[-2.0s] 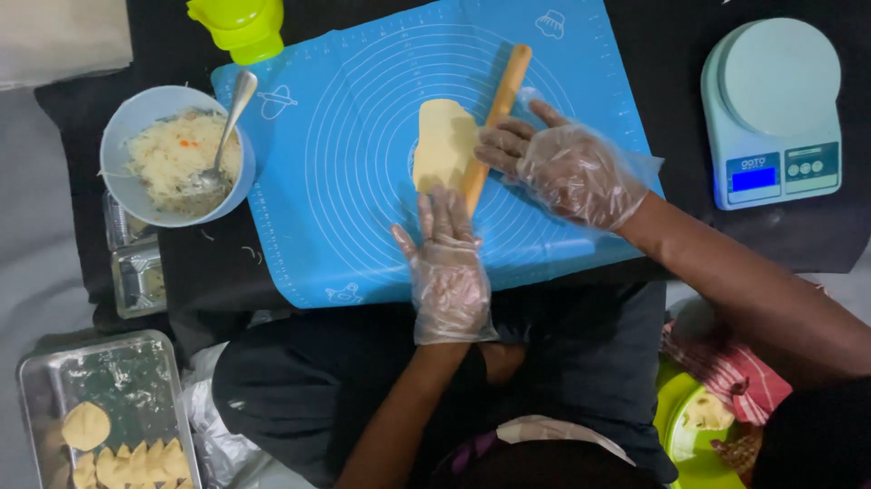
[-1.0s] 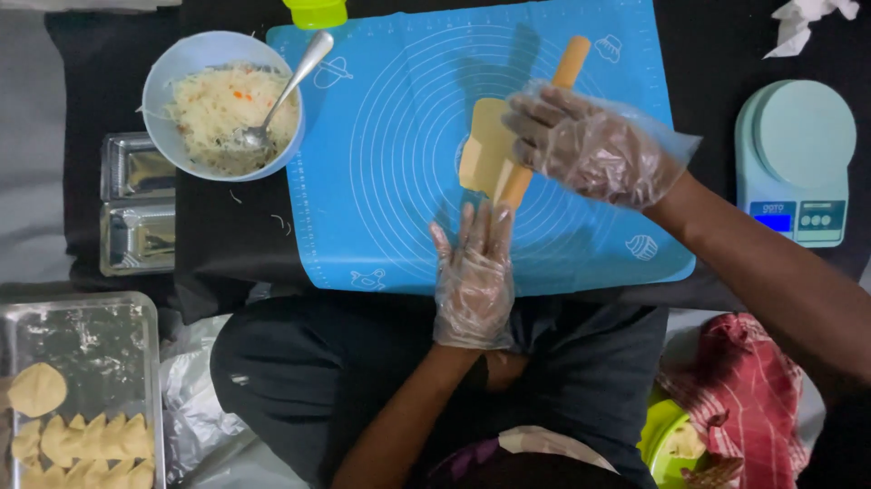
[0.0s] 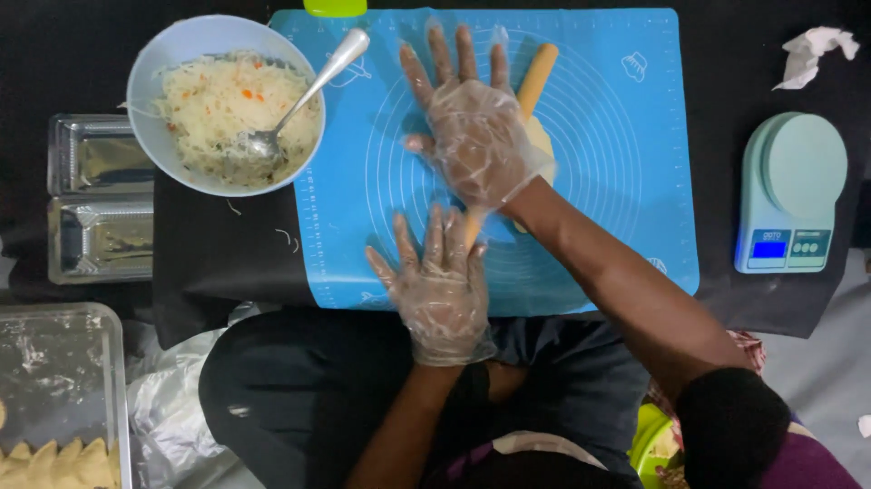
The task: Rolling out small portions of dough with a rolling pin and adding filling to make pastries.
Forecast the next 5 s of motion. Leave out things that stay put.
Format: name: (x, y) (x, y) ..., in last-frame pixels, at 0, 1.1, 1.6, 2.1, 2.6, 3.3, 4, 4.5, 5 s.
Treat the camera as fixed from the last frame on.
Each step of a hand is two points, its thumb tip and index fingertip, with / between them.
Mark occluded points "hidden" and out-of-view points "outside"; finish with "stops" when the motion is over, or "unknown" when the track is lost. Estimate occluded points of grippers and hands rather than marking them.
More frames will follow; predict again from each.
wooden rolling pin: (508, 147) (504, 154) (526, 159) (485, 115) (497, 122) (519, 157) (483, 132) (516, 162) (509, 154)
left hand: (479, 243)/(461, 208) (463, 240)/(468, 219) (472, 231)/(468, 193) (464, 208)/(438, 157) (444, 184)/(437, 142) (476, 212)/(461, 177) (446, 147)/(442, 184) (461, 209)/(466, 175) (453, 211)/(441, 177)
right hand: (392, 145)/(406, 49) (541, 94)/(525, 87) (468, 121)/(467, 64) (394, 62)/outside (535, 84)/(528, 74) (464, 150)/(464, 75) (499, 45)/(493, 27) (558, 136)/(534, 120) (461, 136)/(446, 71)

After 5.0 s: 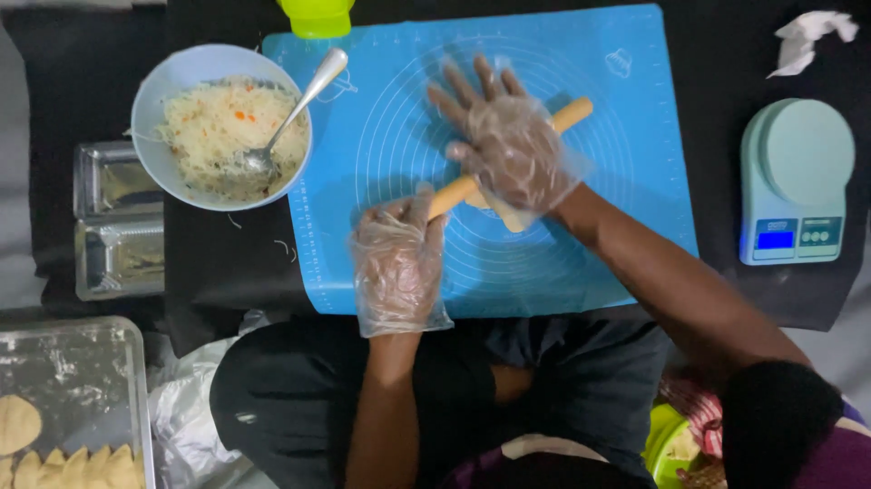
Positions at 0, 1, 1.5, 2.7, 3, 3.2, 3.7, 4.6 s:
wooden rolling pin: (493, 166) (459, 144) (498, 182) (504, 194) (510, 209) (497, 236) (533, 184) (514, 212)
left hand: (441, 223)/(427, 190) (406, 202)/(401, 165) (449, 152)/(429, 143) (460, 126)/(445, 74) (456, 148)/(436, 94) (448, 216)/(429, 153) (472, 171)/(451, 161) (464, 188)/(441, 130)
right hand: (446, 151)/(428, 89) (502, 113)/(489, 100) (529, 199)/(522, 163) (513, 195)/(511, 157) (471, 248)/(511, 150) (483, 266)/(491, 211) (542, 188)/(547, 213) (481, 266)/(513, 165)

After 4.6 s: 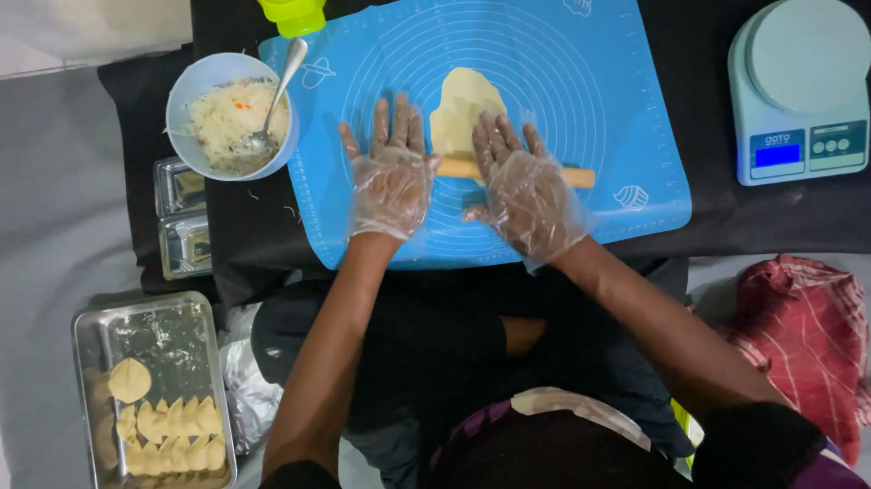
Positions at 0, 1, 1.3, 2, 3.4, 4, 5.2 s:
wooden rolling pin: (490, 171) (480, 138) (462, 114) (458, 117) (458, 99) (446, 107) (448, 103)
left hand: (437, 156)/(413, 109) (433, 184)/(416, 156) (424, 181)/(384, 144) (430, 179)/(379, 139) (430, 178)/(382, 133) (391, 169)/(382, 138) (435, 189)/(396, 163)
right hand: (464, 226)/(478, 127) (451, 157)/(438, 100) (401, 93)/(394, 33) (403, 95)/(410, 28) (383, 83)/outside (494, 73)/(481, 56) (357, 117)/(353, 40)

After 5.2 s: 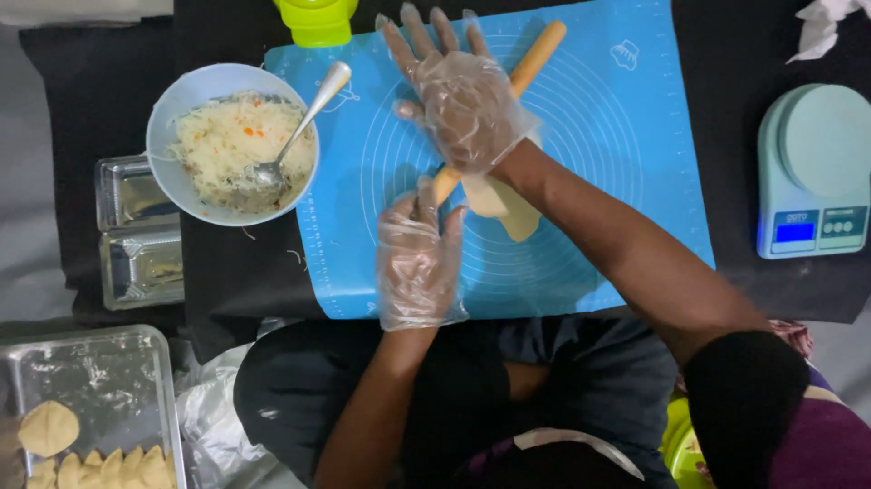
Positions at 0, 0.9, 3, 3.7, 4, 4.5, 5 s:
wooden rolling pin: (493, 121) (503, 130) (527, 170) (518, 202) (520, 229) (541, 167) (547, 174)
left hand: (462, 213)/(424, 180) (420, 200)/(406, 176) (434, 167)/(423, 125) (412, 201)/(452, 150) (436, 230)/(458, 192) (453, 174)/(465, 157) (482, 169)/(468, 103)
right hand: (385, 122)/(385, 26) (428, 140)/(437, 50) (535, 188)/(540, 125) (469, 266)/(490, 164) (496, 273)/(509, 224) (545, 162)/(549, 173) (482, 210)/(504, 102)

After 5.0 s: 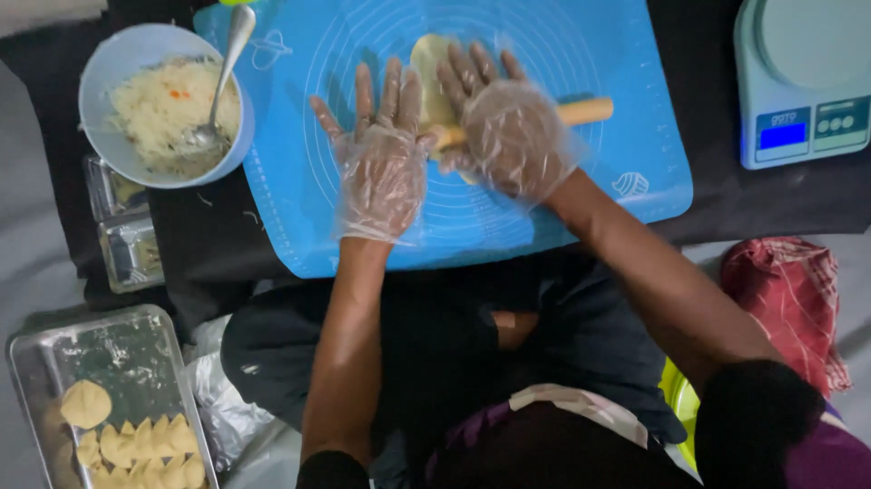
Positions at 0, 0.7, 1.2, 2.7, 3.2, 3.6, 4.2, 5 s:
wooden rolling pin: (498, 128) (497, 127) (507, 129) (460, 127) (438, 111) (445, 119) (424, 109) (402, 105)
left hand: (438, 134)/(412, 71) (432, 95)/(391, 37) (427, 101)/(403, 41) (437, 203)/(415, 182) (420, 195)/(390, 176) (422, 200)/(393, 180) (394, 193)/(366, 172) (385, 180)/(360, 159)
right hand: (432, 170)/(445, 64) (433, 166)/(465, 63) (450, 184)/(472, 65) (460, 114)/(439, 91) (350, 113)/(346, 27) (386, 130)/(386, 39) (347, 117)/(345, 17) outside

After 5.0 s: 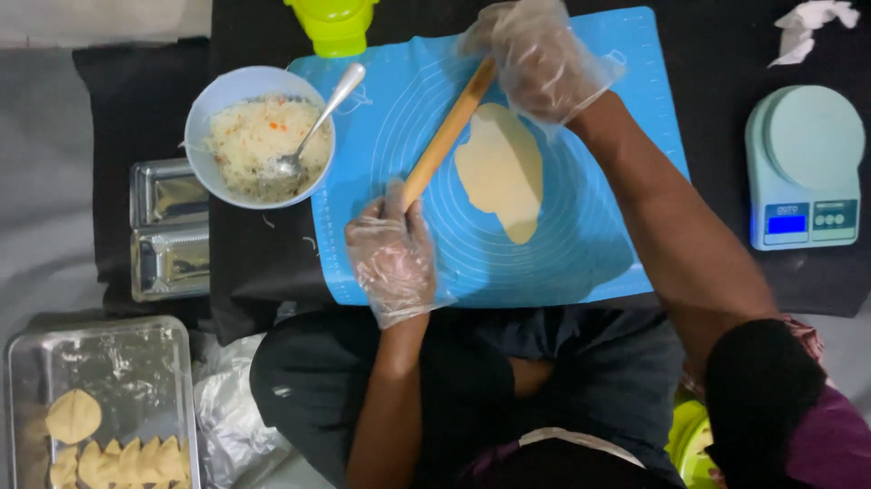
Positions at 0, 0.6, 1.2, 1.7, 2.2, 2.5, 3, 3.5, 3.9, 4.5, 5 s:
wooden rolling pin: (449, 133) (496, 161) (477, 118) (499, 141) (512, 145) (506, 136) (512, 139) (518, 145) (547, 155) (559, 173) (502, 145)
left hand: (419, 201)/(400, 178) (460, 230)/(445, 205) (442, 201)/(422, 173) (470, 217)/(452, 185) (474, 250)/(478, 208) (467, 248)/(469, 204) (481, 238)/(473, 207) (495, 243)/(487, 207) (513, 269)/(524, 230) (520, 255)/(542, 238) (488, 242)/(491, 212)
right hand: (457, 15)/(451, 15) (541, 100)/(522, 90) (388, 125)/(385, 33) (459, 129)/(454, 73) (482, 140)/(481, 79) (467, 122)/(464, 67) (481, 132)/(474, 73) (489, 138)/(485, 81) (538, 166)/(536, 110) (572, 177)/(550, 156) (482, 122)/(458, 91)

